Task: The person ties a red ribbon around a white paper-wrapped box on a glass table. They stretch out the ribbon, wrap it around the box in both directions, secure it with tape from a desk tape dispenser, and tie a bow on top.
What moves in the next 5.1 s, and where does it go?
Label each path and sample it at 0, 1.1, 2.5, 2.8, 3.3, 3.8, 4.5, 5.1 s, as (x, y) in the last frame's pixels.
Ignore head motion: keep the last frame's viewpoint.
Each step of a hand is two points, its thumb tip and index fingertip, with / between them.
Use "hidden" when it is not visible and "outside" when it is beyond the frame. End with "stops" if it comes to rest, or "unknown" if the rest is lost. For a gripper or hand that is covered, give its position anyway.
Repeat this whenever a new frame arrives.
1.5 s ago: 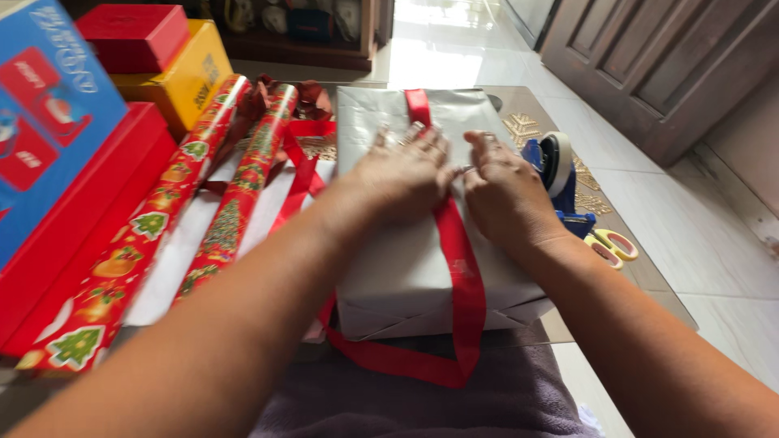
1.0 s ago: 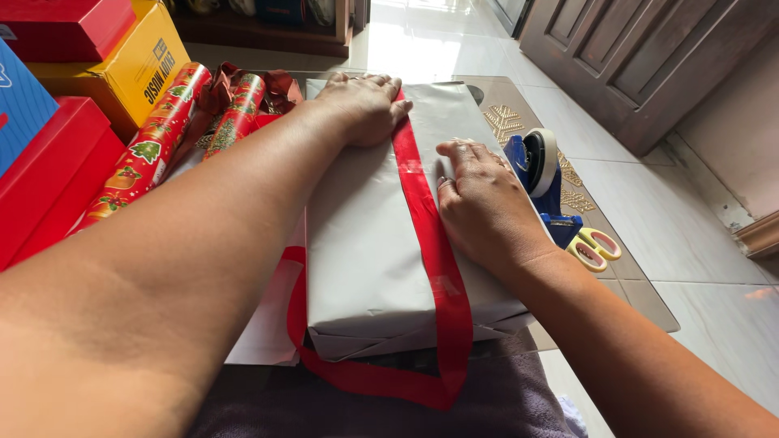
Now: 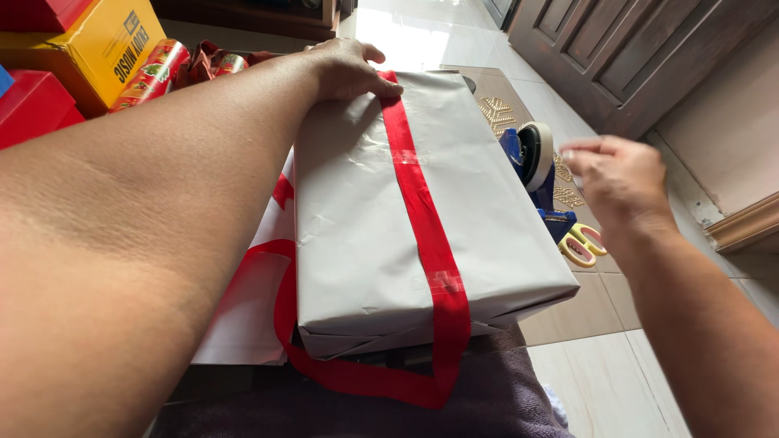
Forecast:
piece of clear tape: hidden hidden (420, 83) (389, 73) (388, 85) (391, 93) (388, 88) (402, 81)
left hand: (396, 99)/(376, 62) (401, 102)/(374, 76) (401, 112)/(366, 66) (401, 112)/(356, 56) (407, 109)/(359, 53) (407, 106)/(376, 62) (406, 105)/(377, 66) (386, 61)/(360, 71)
right hand: (560, 157)/(555, 154) (565, 226)/(550, 233) (425, 77)/(428, 30) (394, 70)/(390, 19) (384, 79)/(378, 31) (380, 89)/(384, 47) (394, 90)/(434, 92) (418, 69)/(422, 71)

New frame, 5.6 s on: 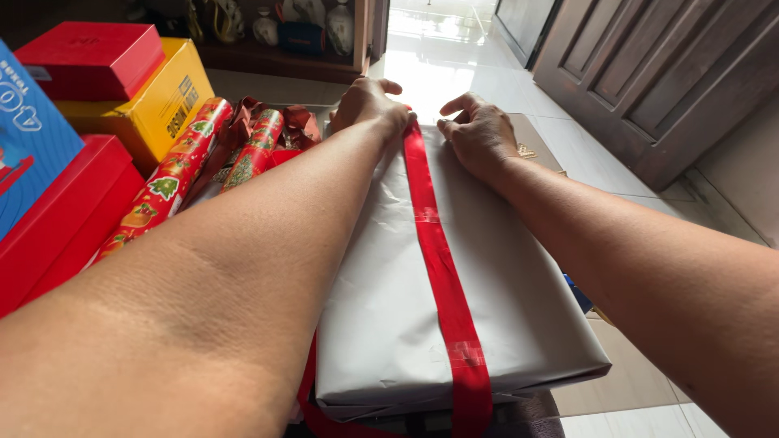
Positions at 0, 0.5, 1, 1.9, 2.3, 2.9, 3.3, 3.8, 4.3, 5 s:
red ribbon: (441, 268) (443, 266) (443, 267) (439, 262) (436, 259) (438, 257) (437, 260) (439, 261) (448, 284) (470, 356)
left hand: (414, 117)/(399, 96) (419, 110)/(410, 97) (421, 108)/(411, 94) (413, 117)/(400, 110) (397, 115)/(399, 106) (415, 141)/(394, 110) (414, 147)/(402, 113) (417, 149)/(395, 114) (450, 210)/(433, 168) outside/(541, 348)
right hand: (440, 123)/(444, 115) (439, 125)/(435, 124) (438, 124)/(435, 120) (452, 142)/(418, 131) (452, 140)/(415, 130) (447, 141)/(413, 128) (446, 143)/(418, 128) (445, 149)/(420, 132) (471, 181)/(452, 148) (475, 178)/(456, 156)

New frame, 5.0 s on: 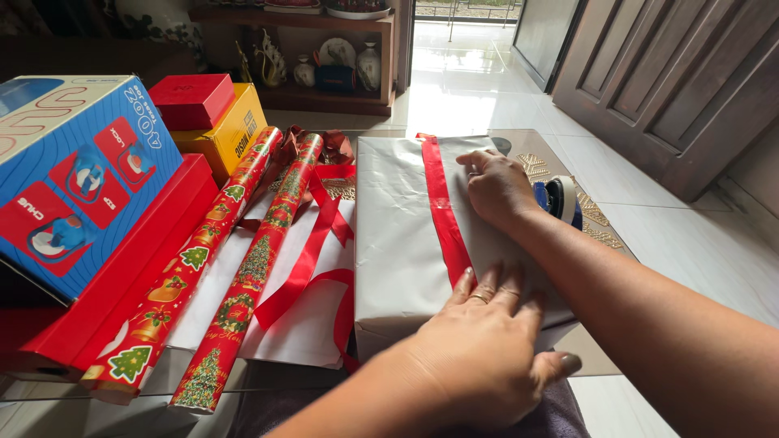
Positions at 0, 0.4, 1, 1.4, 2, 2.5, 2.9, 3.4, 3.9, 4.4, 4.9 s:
white paper-wrapped box: (444, 237) (444, 237) (451, 247) (454, 242) (445, 224) (456, 188) (414, 167) (449, 214) (443, 216) (432, 233) (432, 233)
red ribbon: (448, 237) (448, 237) (448, 237) (456, 265) (449, 267) (453, 225) (444, 287) (471, 347) (403, 379) (419, 378) (431, 247)
left hand: (564, 356)/(529, 292) (467, 249)/(436, 203) (383, 194)/(355, 180) (371, 195)/(391, 212) (362, 195)/(366, 191) (330, 218)/(365, 216) (404, 128)/(363, 91) (506, 253)/(525, 180) (466, 281)/(523, 262) (445, 237)/(425, 249) (418, 215)/(407, 214)
right hand: (475, 173)/(460, 157) (493, 185)/(478, 170) (506, 196)/(506, 193) (526, 169)/(501, 196) (543, 176)/(509, 188) (562, 163)/(505, 170) (464, 203)/(440, 201) (471, 291)/(449, 290) (448, 331)/(420, 327) (461, 285)/(428, 301) (480, 220)/(461, 219)

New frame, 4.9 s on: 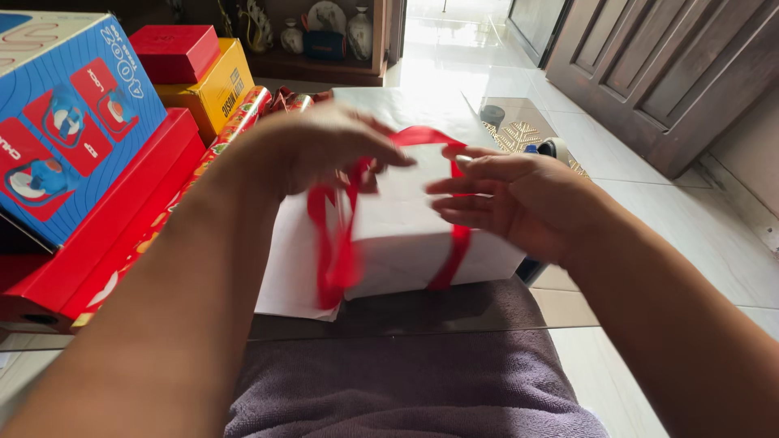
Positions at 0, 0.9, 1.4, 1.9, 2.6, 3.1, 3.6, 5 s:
red ribbon: (426, 136) (462, 141) (458, 128) (437, 168) (432, 155) (423, 154) (420, 150) (419, 147)
left hand: (412, 155)/(401, 160) (450, 187)/(429, 183) (468, 162)/(464, 165) (433, 102)/(441, 109) (442, 74)/(444, 77) (416, 82)/(417, 77) (396, 90)/(382, 87) (401, 98)/(408, 77)
right hand: (472, 163)/(453, 166) (459, 72)/(462, 78) (476, 3)/(459, 28) (443, 140)/(434, 151) (431, 191)/(435, 186) (421, 185)/(435, 185) (422, 181)/(438, 176) (417, 177)/(443, 174)

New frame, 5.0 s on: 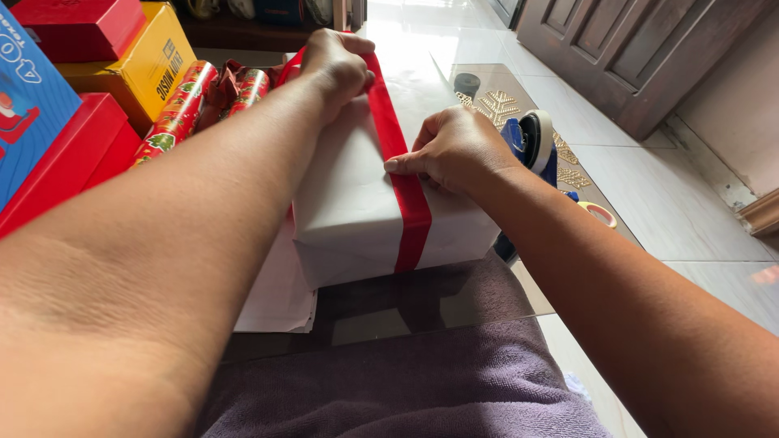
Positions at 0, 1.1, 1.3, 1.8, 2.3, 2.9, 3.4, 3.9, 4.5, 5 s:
red ribbon: (389, 134) (379, 104) (381, 102) (379, 109) (378, 111) (375, 101) (390, 131) (381, 165) (409, 163) (406, 159)
left hand: (366, 77)/(373, 51) (353, 65)/(359, 39) (289, 54)/(301, 40) (263, 102)/(247, 111) (251, 109)/(234, 114) (353, 72)/(346, 72) (420, 312)/(427, 316) (391, 66)/(367, 65) (411, 117)/(395, 129) (395, 115)/(373, 107)
right hand: (388, 172)/(417, 168) (390, 144)/(378, 125) (390, 144)/(379, 124) (388, 148)/(376, 123) (390, 151)/(379, 124) (386, 151)/(375, 124) (405, 147)/(390, 127) (393, 148)/(383, 120) (401, 140)/(393, 126) (396, 119)/(406, 116)

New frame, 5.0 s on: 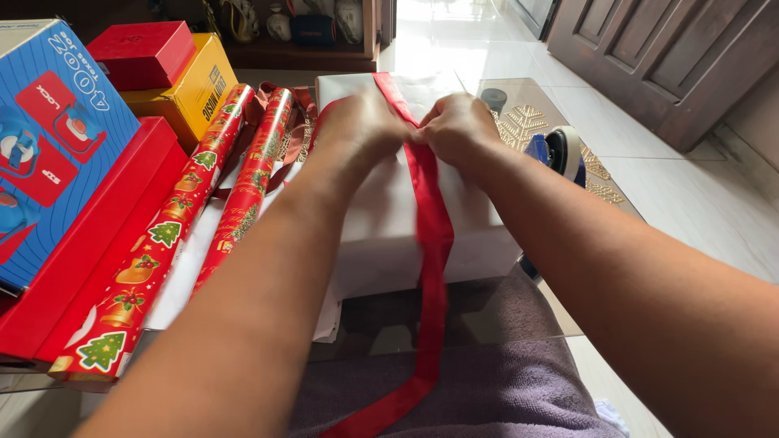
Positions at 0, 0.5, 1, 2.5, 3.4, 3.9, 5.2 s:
left hand: (413, 135)/(392, 127) (380, 90)/(383, 90) (398, 70)/(383, 53) (403, 65)/(413, 63) (401, 113)/(403, 117) (409, 122)/(419, 113) (371, 123)/(369, 123)
right hand: (415, 139)/(425, 134) (435, 113)/(439, 106) (409, 118)/(419, 128) (425, 101)/(427, 108) (408, 86)/(412, 89) (391, 99)/(393, 102) (437, 110)/(430, 105)

